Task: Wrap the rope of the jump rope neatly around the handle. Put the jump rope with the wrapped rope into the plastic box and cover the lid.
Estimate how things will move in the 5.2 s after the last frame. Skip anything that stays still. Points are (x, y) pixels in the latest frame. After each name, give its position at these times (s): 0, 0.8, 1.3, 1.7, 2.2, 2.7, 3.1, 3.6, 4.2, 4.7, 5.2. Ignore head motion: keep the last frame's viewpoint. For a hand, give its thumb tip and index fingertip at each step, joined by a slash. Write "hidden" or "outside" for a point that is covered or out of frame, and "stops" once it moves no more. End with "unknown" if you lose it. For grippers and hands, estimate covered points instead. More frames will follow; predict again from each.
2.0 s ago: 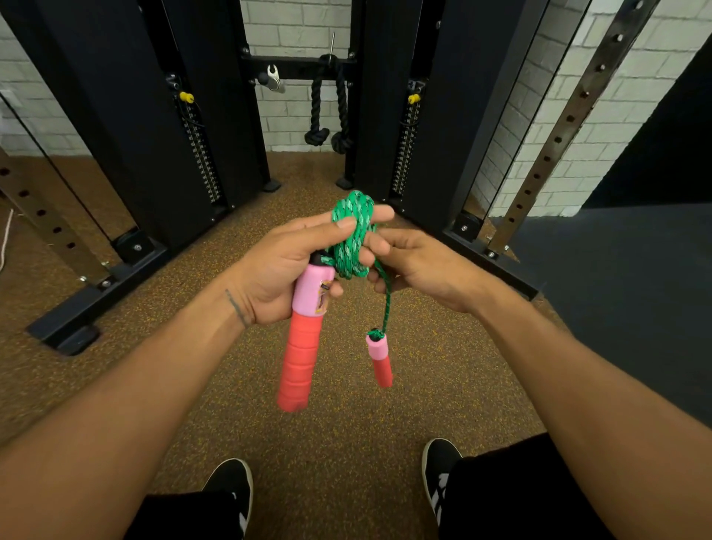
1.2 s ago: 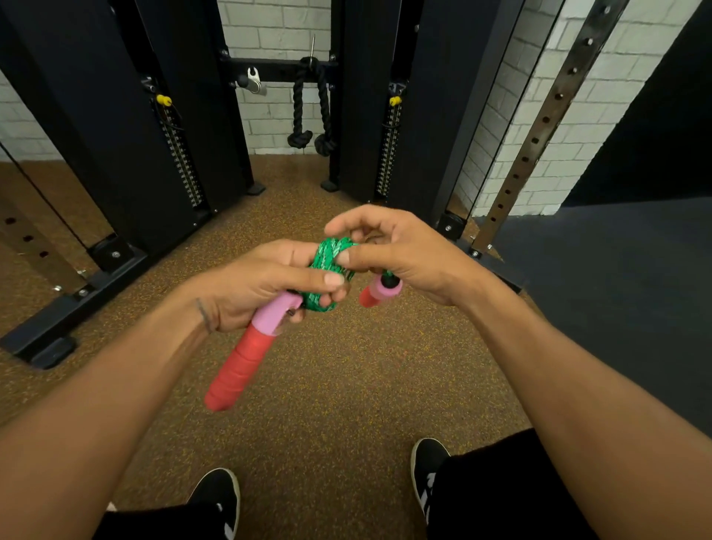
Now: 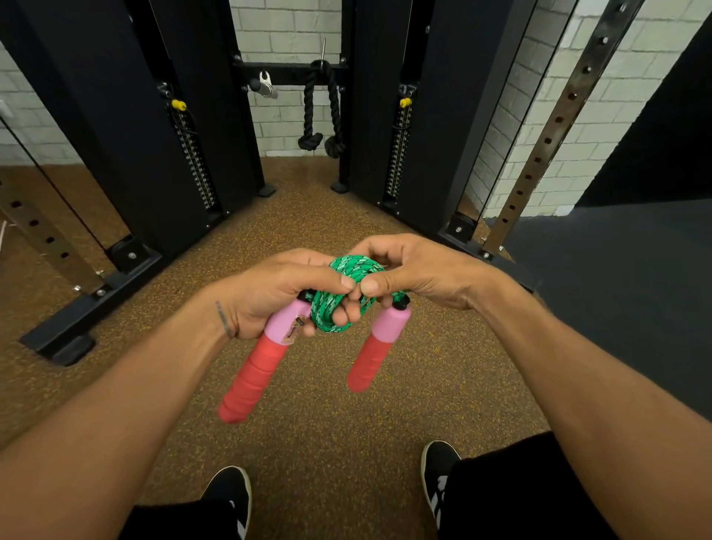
green jump rope with red and pink handles: (343, 292) (341, 286) (348, 284) (359, 277) (354, 267) (261, 294) (136, 360) (64, 521) outside outside outside
left hand: (354, 289)/(361, 298) (344, 292)/(362, 271) (347, 290)/(352, 262) (352, 274)/(361, 252) (346, 265)/(349, 231) (228, 290)/(235, 254) (82, 373)/(87, 335) (15, 532)/(20, 503) outside outside outside
right hand: (357, 290)/(346, 274) (344, 268)/(349, 274) (346, 265)/(351, 271) (353, 257)/(352, 268) (349, 243)/(355, 258) (261, 277)/(250, 289) (127, 344)/(118, 359) (46, 507)/(47, 518) outside outside outside

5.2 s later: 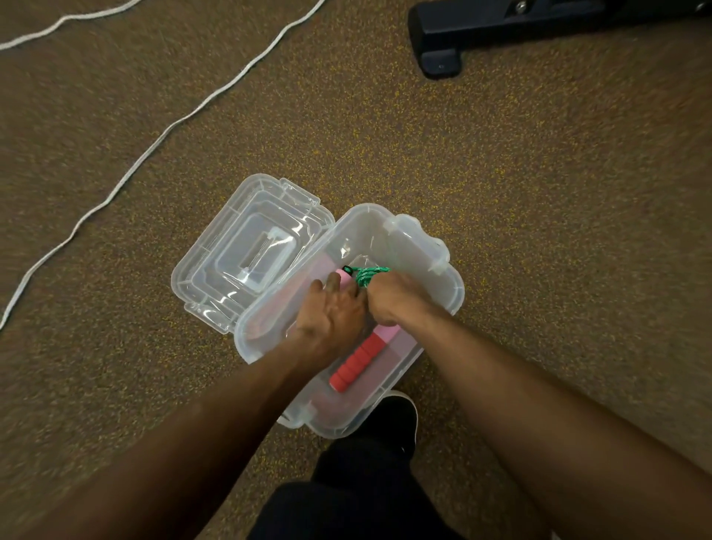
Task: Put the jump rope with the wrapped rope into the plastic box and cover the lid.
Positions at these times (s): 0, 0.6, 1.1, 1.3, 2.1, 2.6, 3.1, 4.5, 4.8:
green jump rope with red and pink handles: (365, 284) (379, 290) stops
clear plastic box lid: (253, 253) (253, 253) (259, 256) (259, 256) (278, 217) (310, 282) (348, 303) (346, 314) (346, 314)
left hand: (369, 307)/(363, 289) (292, 211)/(301, 210) (247, 208)/(233, 194) (236, 210)/(228, 208) (302, 141)/(283, 167) (410, 269)/(365, 250) (350, 212)/(323, 196) (455, 339)/(422, 251) (453, 330)/(420, 247)
right hand: (380, 295)/(382, 293) (353, 244)/(347, 245) (320, 209)/(331, 216) (325, 220)/(335, 221) (372, 165)/(362, 168) (405, 200)/(405, 206) (436, 246)/(430, 239) (444, 269)/(434, 280) (442, 265)/(443, 249)

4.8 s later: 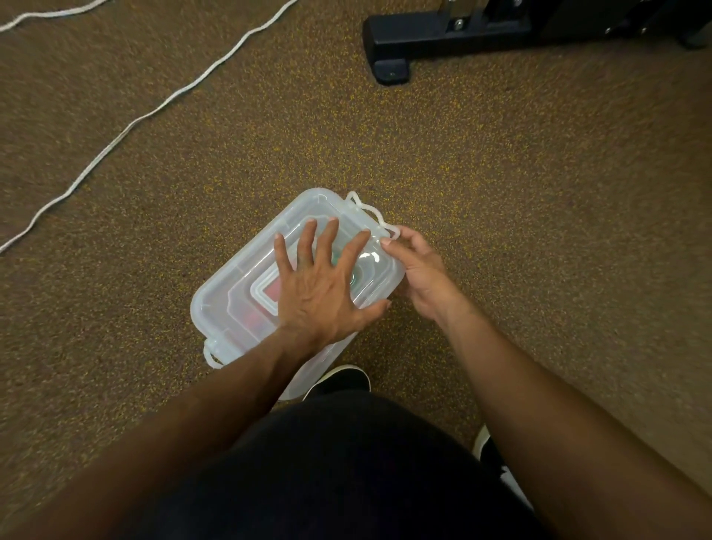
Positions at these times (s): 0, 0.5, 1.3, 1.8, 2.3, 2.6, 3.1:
clear plastic box lid: (297, 289) (298, 289) (297, 290) (285, 299) (293, 301) stops
left hand: (388, 297)/(360, 226) (389, 297)/(360, 226) (390, 297)/(359, 225) (328, 262)/(310, 207) (235, 345)/(229, 352) (234, 339)/(234, 356) (233, 329)/(203, 349)
right hand: (381, 242)/(384, 231) (382, 236)/(382, 220) (383, 235)/(382, 224) (353, 274)/(356, 227) (270, 373)/(252, 297) (273, 364)/(251, 297) (272, 363)/(250, 297)

